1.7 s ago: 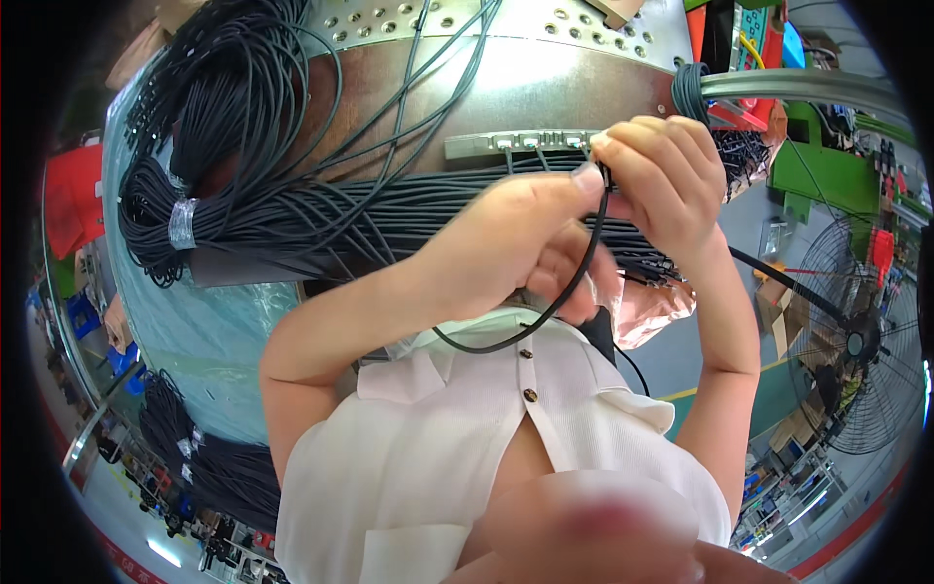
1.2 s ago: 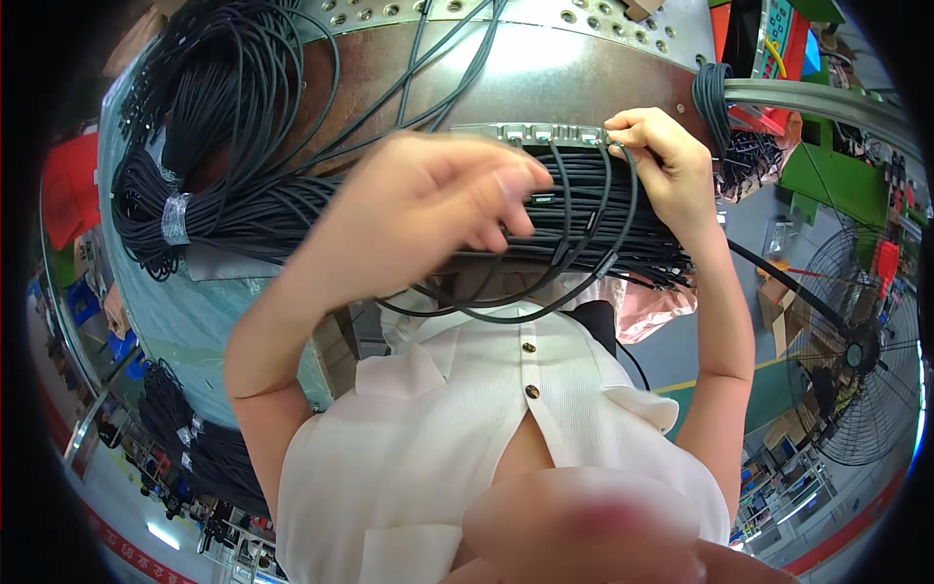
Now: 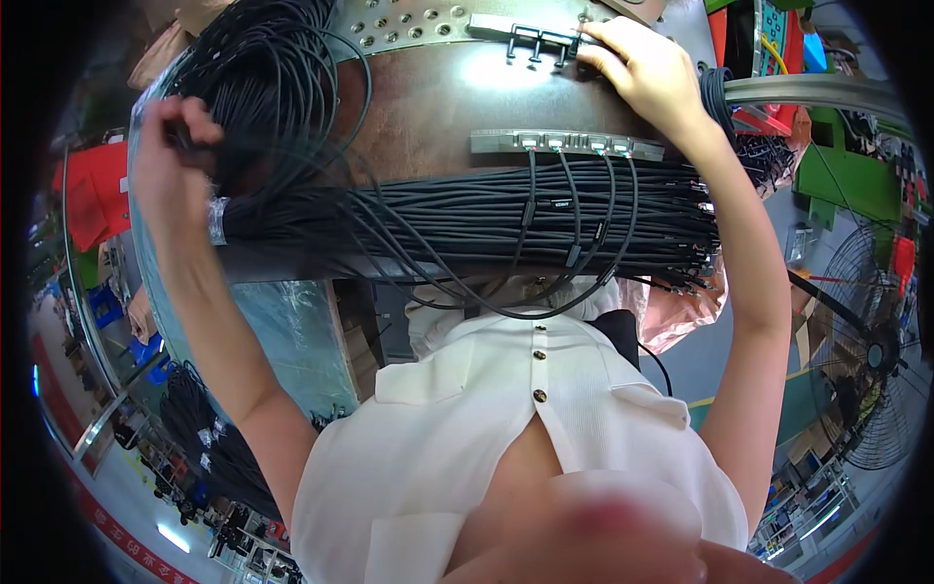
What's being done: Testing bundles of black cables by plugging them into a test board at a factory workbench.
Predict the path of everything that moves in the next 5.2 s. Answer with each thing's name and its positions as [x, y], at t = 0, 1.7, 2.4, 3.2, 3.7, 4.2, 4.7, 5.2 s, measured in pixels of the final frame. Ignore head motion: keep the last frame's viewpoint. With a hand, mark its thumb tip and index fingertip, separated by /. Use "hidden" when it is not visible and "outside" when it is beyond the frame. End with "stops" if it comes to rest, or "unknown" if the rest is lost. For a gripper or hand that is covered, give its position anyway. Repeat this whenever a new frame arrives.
metal connector fixture bar: [533, 32] [561, 57] [561, 57] [561, 57] [561, 57] [561, 57] [561, 57] [524, 39]
bunch of four black cables: [569, 255] [507, 111] [513, 108] [508, 96] stops
black plastic molding runner: [543, 44] [558, 82] [558, 82] [558, 82] [558, 82] [558, 82] [752, 170] hidden
left hand: [168, 96]/[194, 95] outside outside [381, 265]/[374, 244] [390, 255]/[380, 234] [528, 294]/[546, 213] [417, 175]/[413, 160] [653, 223]/[607, 226]
right hand: [589, 50]/[587, 24] outside outside [656, 270]/[666, 248] [654, 267]/[657, 251] [634, 101]/[636, 61] [783, 185]/[782, 171] [559, 48]/[564, 27]

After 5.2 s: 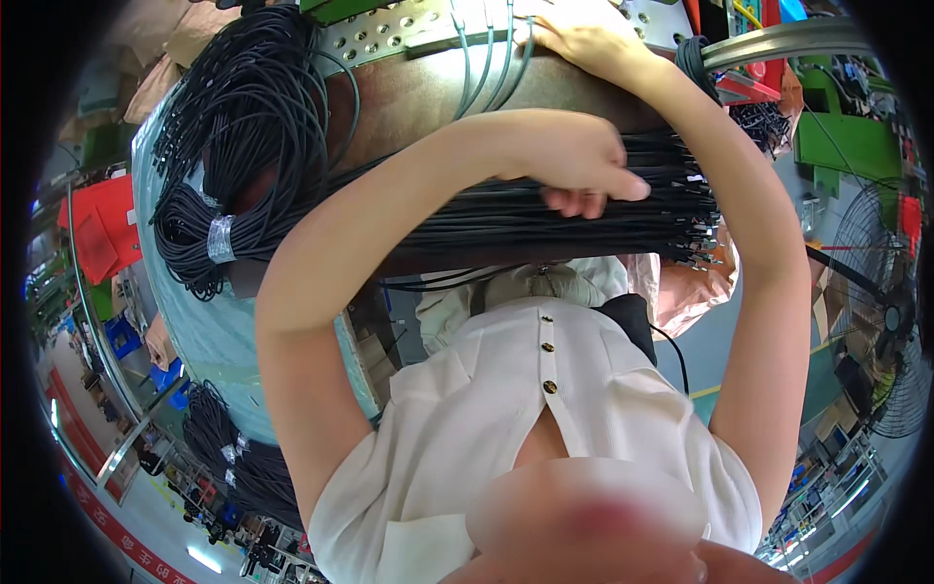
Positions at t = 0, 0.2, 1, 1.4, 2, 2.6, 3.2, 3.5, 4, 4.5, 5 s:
metal connector fixture bar: [489, 35] [469, 29] [559, 143] [561, 143] [555, 146] [556, 144] stops
bunch of four black cables: hidden [658, 192] [523, 211] [501, 242] [521, 241] [532, 251] [541, 264] [544, 267] [556, 255] [587, 229] [581, 237]
left hand: [641, 196]/[596, 205] [685, 193]/[675, 210] [543, 196]/[541, 172] [493, 182]/[531, 206] [504, 181]/[550, 204] [467, 141]/[523, 152] [542, 181]/[565, 209] [572, 186]/[582, 229] [557, 191]/[582, 245] [590, 252]/[590, 287] outside
right hand: [524, 38]/[527, 17] [517, 29]/[511, 11] [565, 194]/[570, 180] [554, 143]/[549, 135] [548, 157]/[539, 146] [590, 164]/[566, 151] [612, 119]/[617, 112] [614, 117]/[616, 101] [609, 147]/[604, 135] [627, 135]/[620, 119] [631, 143]/[622, 135]

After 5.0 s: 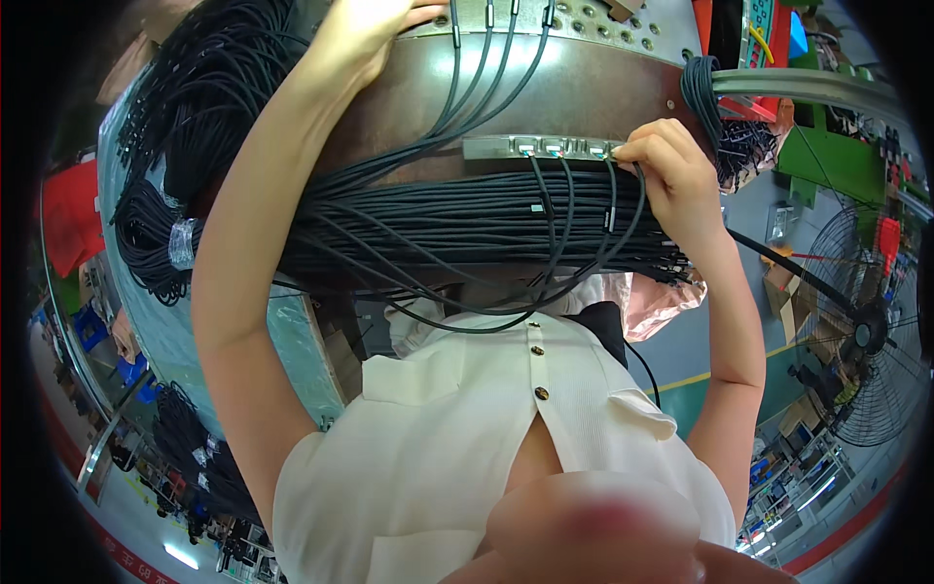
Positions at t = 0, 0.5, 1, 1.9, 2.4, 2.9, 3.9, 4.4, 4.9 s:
metal connector fixture bar: [558, 147] [564, 140] [564, 140] [495, 7] hidden hidden hidden hidden hidden
bunch of four black cables: [479, 95] [485, 68] [517, 100] hidden hidden hidden hidden hidden hidden
bunch of four black cables: [572, 255] [565, 252] [565, 252] [556, 188] [445, 62] [475, 84] [450, 81] stops
left hand: outside outside [562, 21]/[587, 60] [561, 134]/[581, 172] outside outside [369, 291]/[366, 277] [334, 260]/[346, 240] [399, 353]/[416, 321]
right hand: [635, 163]/[629, 155] outside outside [542, 22]/outside outside outside [628, 275]/[636, 250] [635, 254]/[641, 235] [763, 204]/[772, 186]

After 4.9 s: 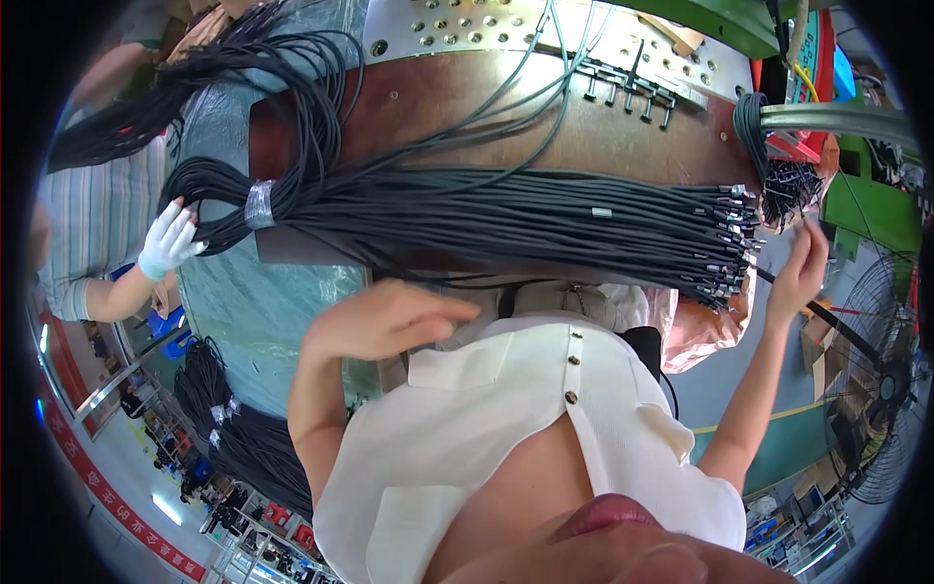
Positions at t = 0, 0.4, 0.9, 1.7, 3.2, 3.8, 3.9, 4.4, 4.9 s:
metal connector fixture bar: [625, 73] [625, 73] [625, 73] [625, 73] [604, 146] [587, 146] [587, 146] [593, 143] [603, 142]
bunch of four black cables: hidden hidden hidden [578, 157] [543, 254] [547, 242] [555, 243] [573, 254] [596, 245]
black plastic molding runner: [628, 91] [656, 124] hidden hidden hidden hidden hidden hidden hidden
left hand: [452, 337]/[471, 313] [493, 206]/[480, 141] [393, 175]/[392, 157] [563, 167]/[548, 147] [505, 166]/[550, 158] [545, 171]/[581, 187] [575, 183]/[608, 202] [556, 159]/[585, 165] [551, 154]/[581, 153]
right hand: [800, 233]/[808, 215] [678, 136]/[697, 105] [722, 154]/[717, 110] [591, 179]/[597, 118] [591, 152]/[592, 137] [602, 155]/[598, 135] [603, 145]/[593, 121] [601, 149]/[595, 141] [653, 146]/[648, 136]

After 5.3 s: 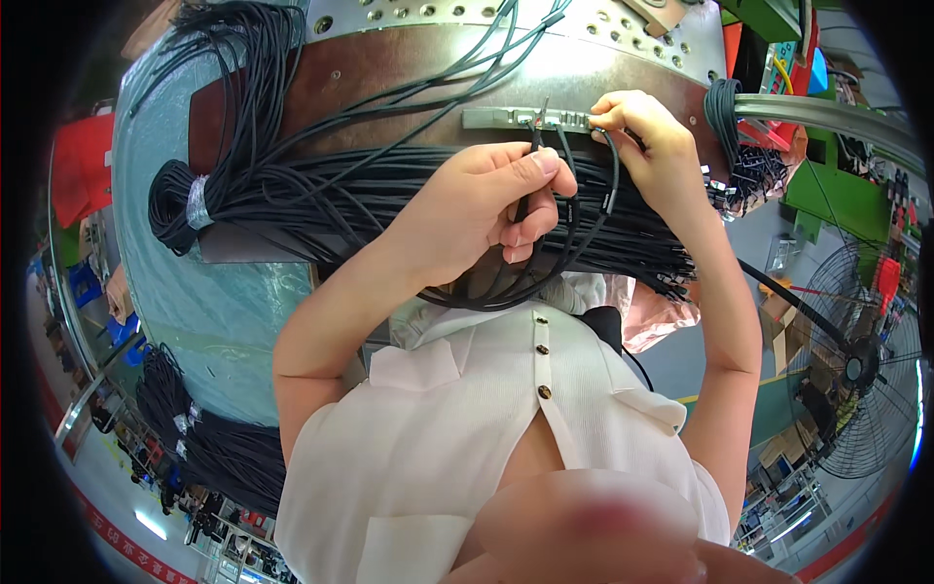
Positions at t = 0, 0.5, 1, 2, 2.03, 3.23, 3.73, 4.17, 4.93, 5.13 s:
metal connector fixture bar: [555, 120] [555, 129] [552, 130] [567, 130] [567, 130] [517, 6] hidden hidden hidden hidden
bunch of four black cables: [460, 80] [460, 80] [460, 80] [518, 27] [523, 27] hidden hidden hidden hidden hidden
bunch of four black cables: [562, 237] [608, 197] [583, 233] [593, 224] [593, 224] [565, 169] [498, 65] [512, 83] [505, 75] [505, 75]
left hand: [550, 145]/[563, 191] [609, 239]/[588, 233] outside outside outside [581, 125]/[591, 178] outside outside [381, 289]/[376, 272] [365, 251]/[365, 242]
right hand: [610, 132]/[606, 118] [631, 135]/[640, 124] [623, 139]/[628, 130] outside outside [573, 27]/[567, 7] outside outside [678, 275]/[693, 255] [623, 281]/[637, 260]

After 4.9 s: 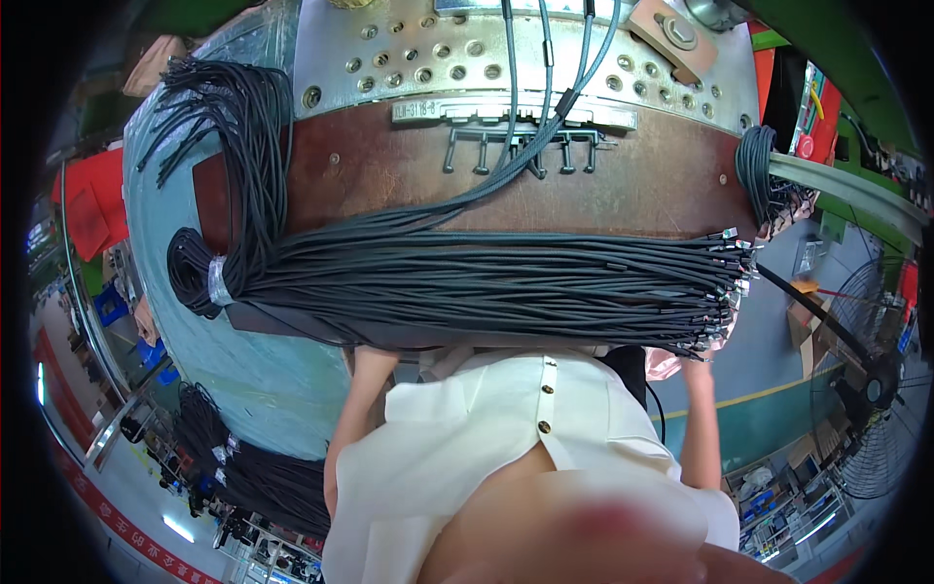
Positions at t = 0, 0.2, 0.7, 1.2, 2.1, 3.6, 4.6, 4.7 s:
metal connector fixture bar: [515, 111] [515, 111] [515, 111] [515, 111] [515, 111] [515, 111] [578, 237] [579, 235]
bunch of four black cables: hidden hidden hidden hidden hidden [692, 288] [512, 314] [512, 314]
left hand: [410, 330]/[405, 313] [392, 292]/[392, 281] [365, 267]/[382, 250] [454, 393]/[468, 361] [506, 360]/[527, 319] [718, 304]/[690, 308] [490, 268]/[538, 257] [491, 264]/[543, 259]
right hand: [703, 311]/[718, 290] [649, 311]/[663, 290] [661, 289]/[672, 274] [761, 240]/[758, 221] [703, 179]/[706, 149] [776, 292]/[777, 253] [589, 232]/[567, 219] [582, 239]/[556, 227]

